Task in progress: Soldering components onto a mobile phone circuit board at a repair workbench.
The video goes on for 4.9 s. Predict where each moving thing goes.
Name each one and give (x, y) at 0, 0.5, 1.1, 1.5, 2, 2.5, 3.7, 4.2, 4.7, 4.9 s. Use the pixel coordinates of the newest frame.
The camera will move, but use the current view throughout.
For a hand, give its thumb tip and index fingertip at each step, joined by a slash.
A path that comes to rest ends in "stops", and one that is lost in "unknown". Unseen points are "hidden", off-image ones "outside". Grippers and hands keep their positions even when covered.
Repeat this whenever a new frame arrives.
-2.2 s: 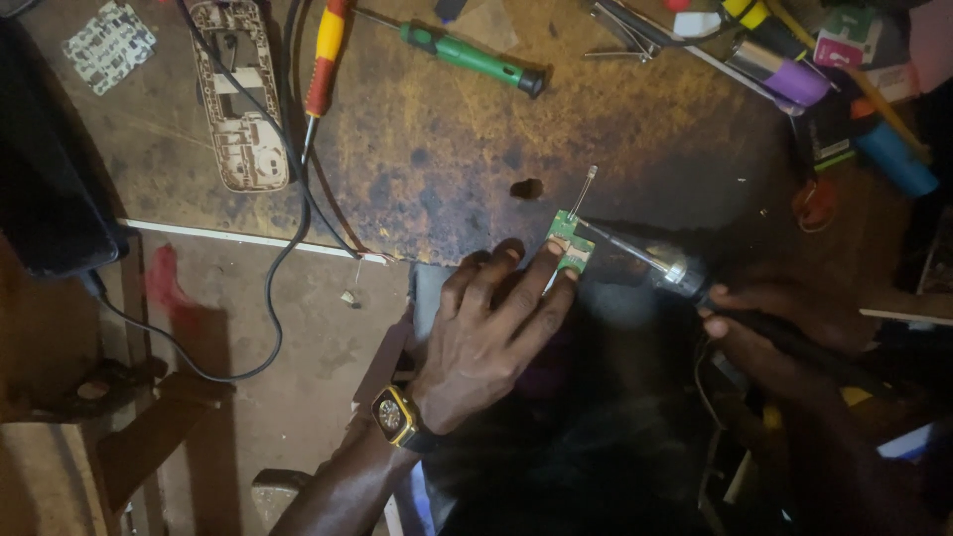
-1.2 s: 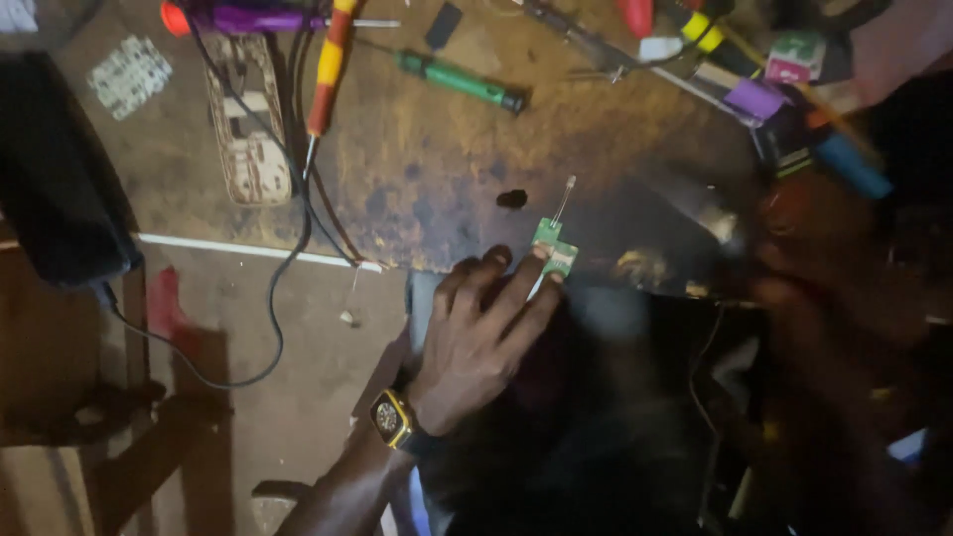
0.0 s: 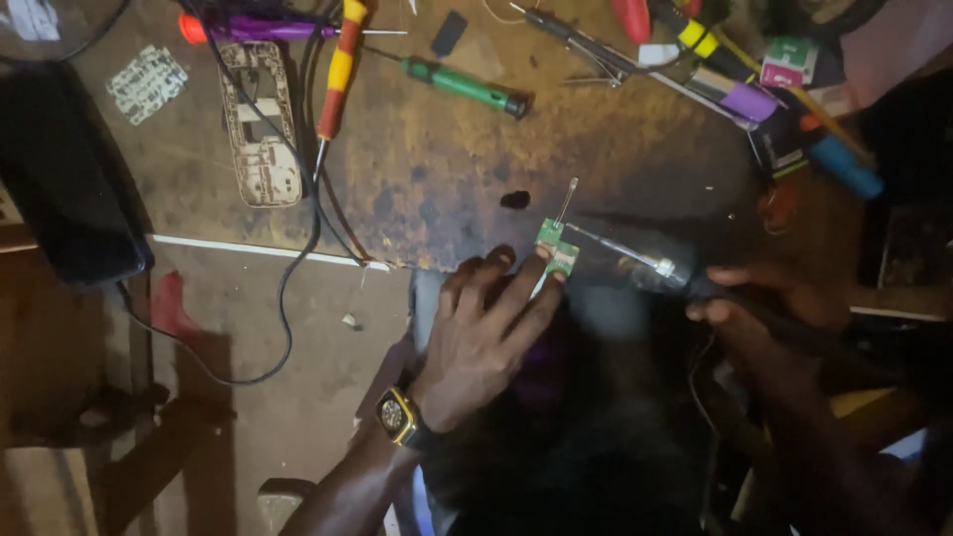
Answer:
right hand: (709, 300)/(721, 271) (704, 298)/(715, 271) (694, 308)/(706, 280) stops

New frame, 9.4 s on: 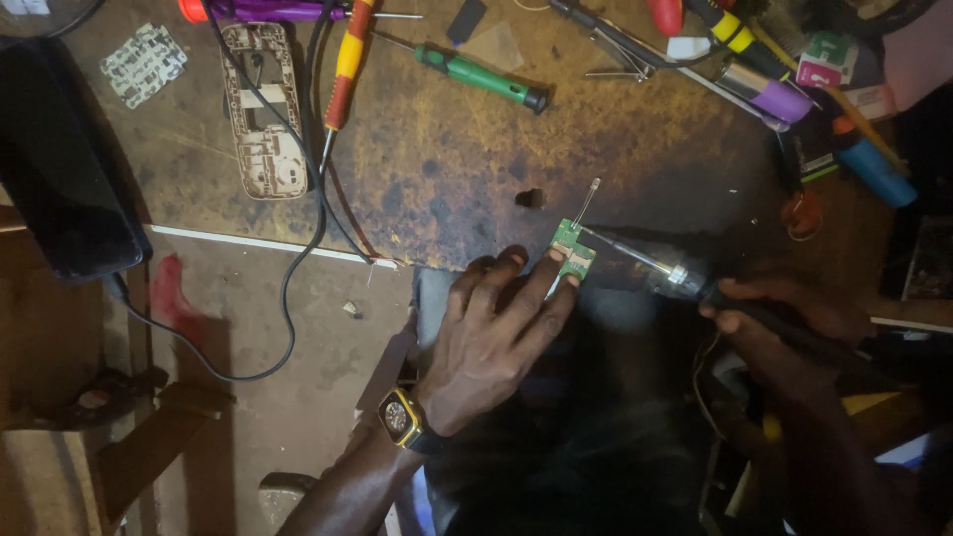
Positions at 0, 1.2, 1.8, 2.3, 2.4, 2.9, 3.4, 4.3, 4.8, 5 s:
black-handled soldering iron: (710, 293) (711, 294) (710, 294) (709, 294) (708, 295) (712, 293) (719, 289) (736, 292) (735, 282) (733, 281)
left hand: (536, 311)/(570, 284) (542, 309)/(569, 283) (540, 310)/(570, 285) (537, 307)/(570, 283) (539, 306)/(570, 282) (540, 314)/(570, 283) (546, 310)/(571, 285) (546, 306)/(583, 279) (552, 302)/(562, 276) (567, 308)/(538, 278)
right hand: (717, 318)/(728, 290) (717, 314)/(726, 289) (718, 313)/(728, 289) (727, 322)/(723, 292) (727, 326)/(722, 293) (722, 317)/(728, 290) (732, 312)/(739, 286) (765, 290)/(735, 301) (767, 299)/(757, 272) (765, 298)/(757, 274)

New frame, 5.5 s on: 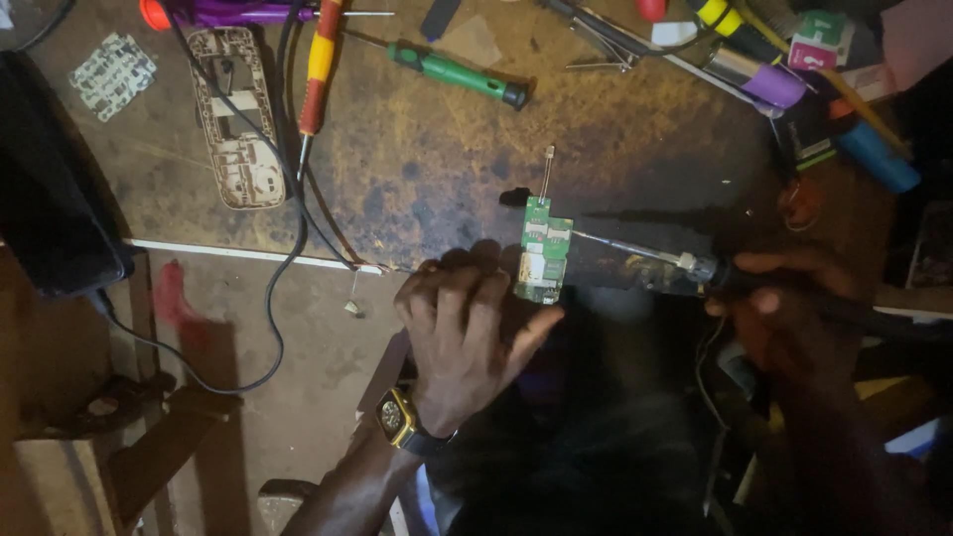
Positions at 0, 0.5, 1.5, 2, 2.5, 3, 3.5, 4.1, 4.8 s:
black-handled soldering iron: (724, 275) (721, 275) (749, 278) (737, 275) (739, 277) (723, 273) (689, 294) stops
left hand: (565, 313)/(500, 275) (550, 301)/(522, 284) (506, 296)/(527, 307) (529, 303)/(545, 316) (528, 300)/(547, 310) (532, 304)/(550, 316) (536, 303)/(537, 324) stops
right hand: (757, 292)/(745, 266) (755, 296)/(743, 269) (793, 298)/(773, 268) (772, 303)/(763, 264) (779, 299)/(761, 265) (736, 288)/(722, 287) (687, 313)/(705, 297) (686, 321)/(701, 303) (688, 324)/(697, 302)

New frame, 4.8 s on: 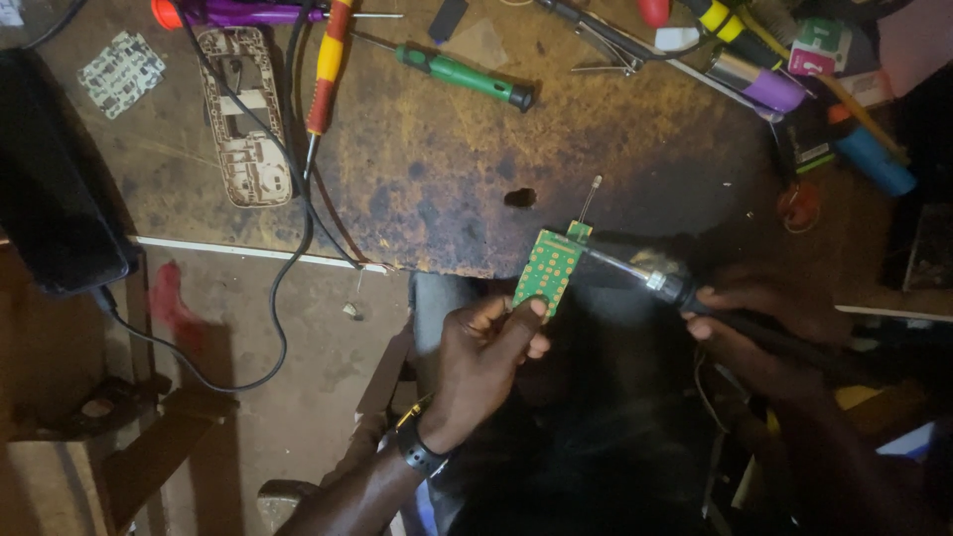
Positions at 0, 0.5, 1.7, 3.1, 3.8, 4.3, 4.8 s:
green phone circuit board: (548, 271) (547, 271) (545, 269) (534, 259) stops
black-handled soldering iron: (689, 298) (692, 297) (700, 299) (722, 290) (740, 278) stops
left hand: (539, 306)/(543, 328) (538, 304)/(543, 325) (534, 303)/(540, 324) (520, 299)/(528, 315) (518, 295)/(535, 314) stops
right hand: (691, 325)/(699, 302) (693, 317)/(706, 300) (699, 317)/(715, 301) (740, 312)/(746, 288) (766, 303)/(765, 272) stops

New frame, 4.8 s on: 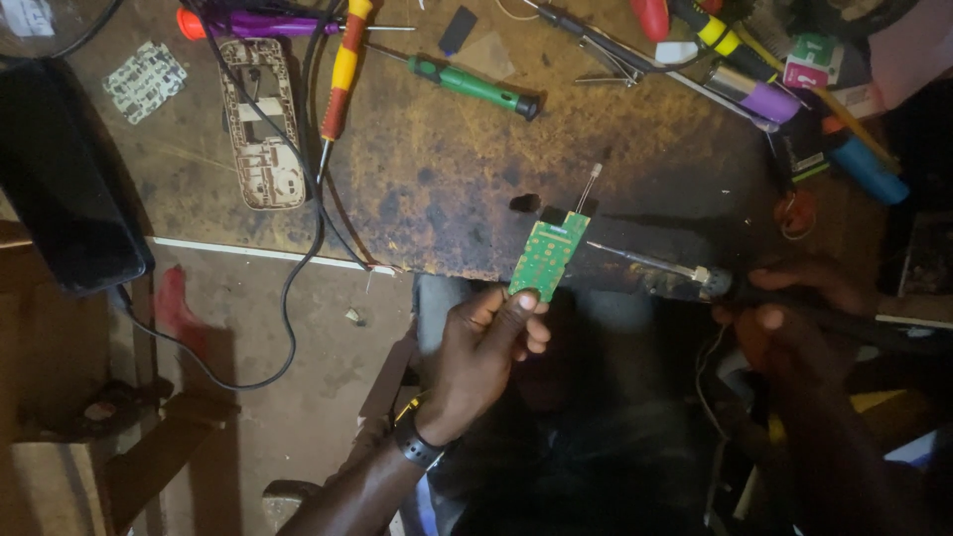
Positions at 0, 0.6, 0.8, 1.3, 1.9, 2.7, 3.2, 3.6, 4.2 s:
black-handled soldering iron: (737, 287) (736, 289) (734, 289) (732, 294) (720, 289) (720, 293) (878, 324) outside outside
left hand: (526, 297)/(546, 312) (526, 302)/(545, 313) (526, 300)/(544, 313) (527, 300)/(544, 313) (534, 302)/(545, 310) (631, 396)/(638, 385) (778, 356)/(818, 335) (856, 111)/(912, 57) (881, 109)/(895, 77)
right hand: (766, 312)/(761, 281) (762, 313)/(756, 284) (761, 313)/(756, 283) (758, 313)/(751, 284) (743, 311)/(735, 276) (746, 312)/(738, 281) outside outside outside

